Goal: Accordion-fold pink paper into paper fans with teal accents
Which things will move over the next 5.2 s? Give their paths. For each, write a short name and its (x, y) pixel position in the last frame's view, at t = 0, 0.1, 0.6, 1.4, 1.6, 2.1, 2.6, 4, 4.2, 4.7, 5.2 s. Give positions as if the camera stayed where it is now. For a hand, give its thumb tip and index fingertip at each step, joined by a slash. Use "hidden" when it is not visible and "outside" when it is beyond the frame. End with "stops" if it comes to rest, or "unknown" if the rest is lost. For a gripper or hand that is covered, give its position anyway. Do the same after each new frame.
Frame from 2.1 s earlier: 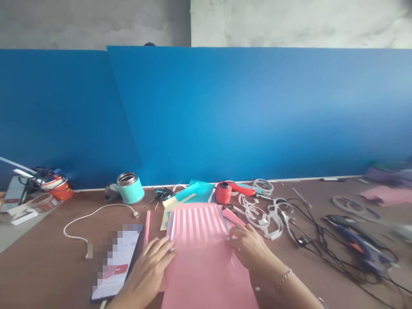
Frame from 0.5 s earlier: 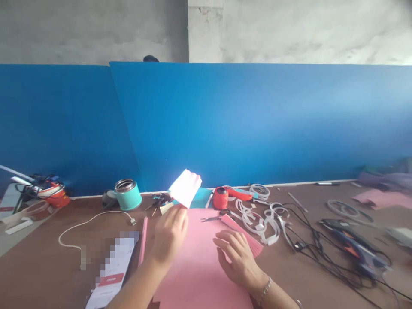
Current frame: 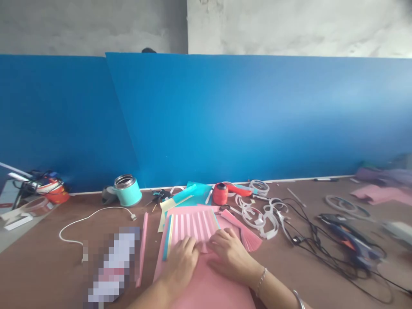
left hand: (194, 249)/(200, 251) (195, 249)/(199, 252) (172, 257)/(180, 261) (168, 255)/(180, 256) (163, 255)/(176, 252) (170, 250)/(172, 259) (168, 248)/(168, 256) (176, 252)/(201, 247) (173, 253)/(194, 250) (153, 269)/(176, 256) (149, 269)/(170, 255)
right hand: (211, 252)/(208, 247) (212, 252)/(208, 251) (227, 248)/(220, 251) (212, 248)/(206, 254) (217, 246)/(215, 255) (224, 241)/(227, 252) (224, 239)/(233, 246) (218, 248)/(203, 246) (223, 247)/(207, 247) (239, 246)/(228, 252) (235, 244)/(232, 250)

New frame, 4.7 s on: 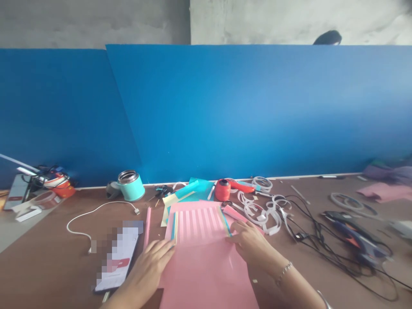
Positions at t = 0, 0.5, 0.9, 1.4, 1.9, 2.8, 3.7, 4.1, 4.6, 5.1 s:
layered pink paper with teal and yellow edges: (200, 226) (201, 228) (199, 215) (191, 192) (196, 232) stops
left hand: (156, 261)/(179, 250) (153, 262)/(173, 249) (189, 247)/(192, 251) (189, 211)/(193, 195) (189, 248)/(196, 246) (172, 250)/(179, 258) (171, 244)/(171, 253) (176, 251)/(184, 247) (185, 248)/(189, 258) (182, 242)/(179, 251)
right hand: (241, 242)/(230, 247) (237, 240)/(234, 246) (232, 231)/(228, 235) (226, 242)/(216, 237) (222, 240)/(220, 247) (212, 245)/(207, 252) (231, 239)/(234, 245) (230, 245)/(223, 244) (210, 246)/(209, 252) (217, 238)/(224, 245)

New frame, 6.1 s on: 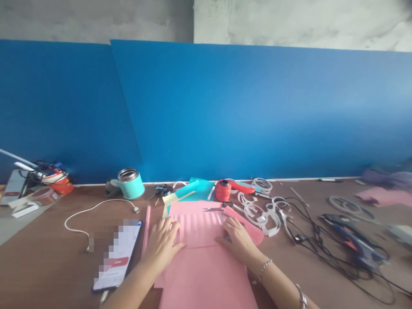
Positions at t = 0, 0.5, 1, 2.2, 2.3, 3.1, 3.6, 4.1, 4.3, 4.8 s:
layered pink paper with teal and yellow edges: (200, 230) (200, 230) (200, 229) (198, 229) (197, 229) (196, 221) (195, 229) (199, 232) stops
left hand: (179, 241)/(181, 232) (191, 247)/(204, 242) (163, 250)/(180, 250) (157, 261)/(178, 249) (159, 258)/(179, 247) (190, 218)/(189, 215) (198, 242)/(206, 228) (179, 245)/(183, 253) (176, 245)/(179, 253) (173, 241)/(174, 251)
right hand: (220, 236)/(224, 237) (214, 243)/(210, 246) (234, 245)/(225, 250) (232, 238)/(225, 237) (230, 238)/(222, 236) (219, 238)/(210, 232) (217, 242)/(213, 243) (224, 243)/(222, 251) (229, 245)/(228, 251) (229, 239)/(234, 247)

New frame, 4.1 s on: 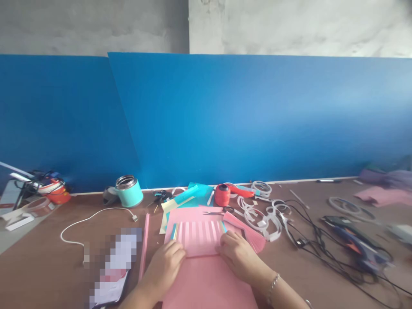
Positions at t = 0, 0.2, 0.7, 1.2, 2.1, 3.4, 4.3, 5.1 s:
layered pink paper with teal and yellow edges: (199, 239) (199, 237) (200, 238) (199, 238) (199, 235) (199, 235) (199, 235) (200, 227)
left hand: (179, 254)/(183, 263) (175, 254)/(179, 262) (172, 250)/(173, 260) (172, 245)/(170, 255) (173, 242)/(175, 248) (173, 244)/(171, 253) (172, 249)/(185, 253) (167, 252)/(170, 257)
right hand: (225, 249)/(223, 259) (230, 252)/(229, 258) (230, 245)/(235, 254) (228, 242)/(237, 250) (226, 238)/(232, 246) (227, 239)/(232, 247) (229, 247)/(218, 249) (235, 245)/(231, 248)

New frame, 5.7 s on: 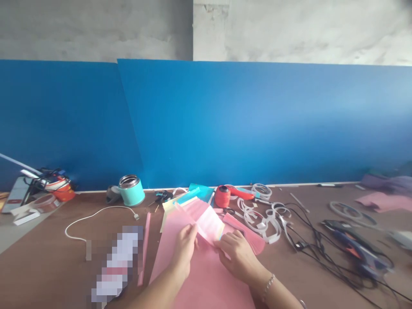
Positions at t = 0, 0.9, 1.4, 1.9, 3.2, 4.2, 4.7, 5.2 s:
layered pink paper with teal and yellow edges: (202, 223) (196, 236) (195, 240) (197, 240) (197, 238) (197, 237) (195, 235) (197, 232)
left hand: (198, 222)/(194, 237) (196, 242)/(202, 243) (181, 252)/(185, 262) (174, 253)/(176, 261) (170, 246)/(167, 255) (172, 247)/(185, 254) (153, 240)/(167, 227) (201, 230)/(200, 235)
right hand: (221, 246)/(216, 248) (221, 243)/(215, 241) (220, 248)/(219, 256) (225, 247)/(226, 256) (228, 242)/(234, 247) (226, 248)/(210, 249) (227, 247)/(225, 254) (224, 241)/(221, 247)

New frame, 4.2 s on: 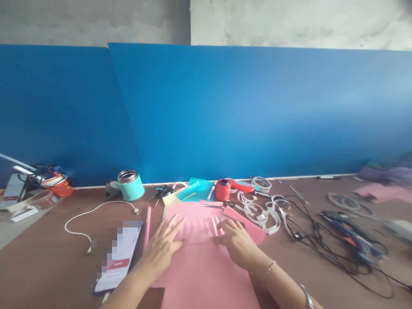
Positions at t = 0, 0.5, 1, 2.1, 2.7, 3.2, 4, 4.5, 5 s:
left hand: (173, 240)/(187, 246) (154, 234)/(168, 221) (201, 223)/(201, 228) (178, 245)/(184, 250) (176, 243)/(180, 251) (176, 244)/(195, 240) (175, 241)/(182, 247) stops
right hand: (226, 240)/(210, 241) (228, 239)/(225, 245) (225, 233)/(222, 239) (222, 237)/(223, 245) (223, 238)/(223, 247) (225, 239)/(223, 245) (229, 236)/(227, 243) (234, 238)/(227, 239) (216, 238)/(215, 246)

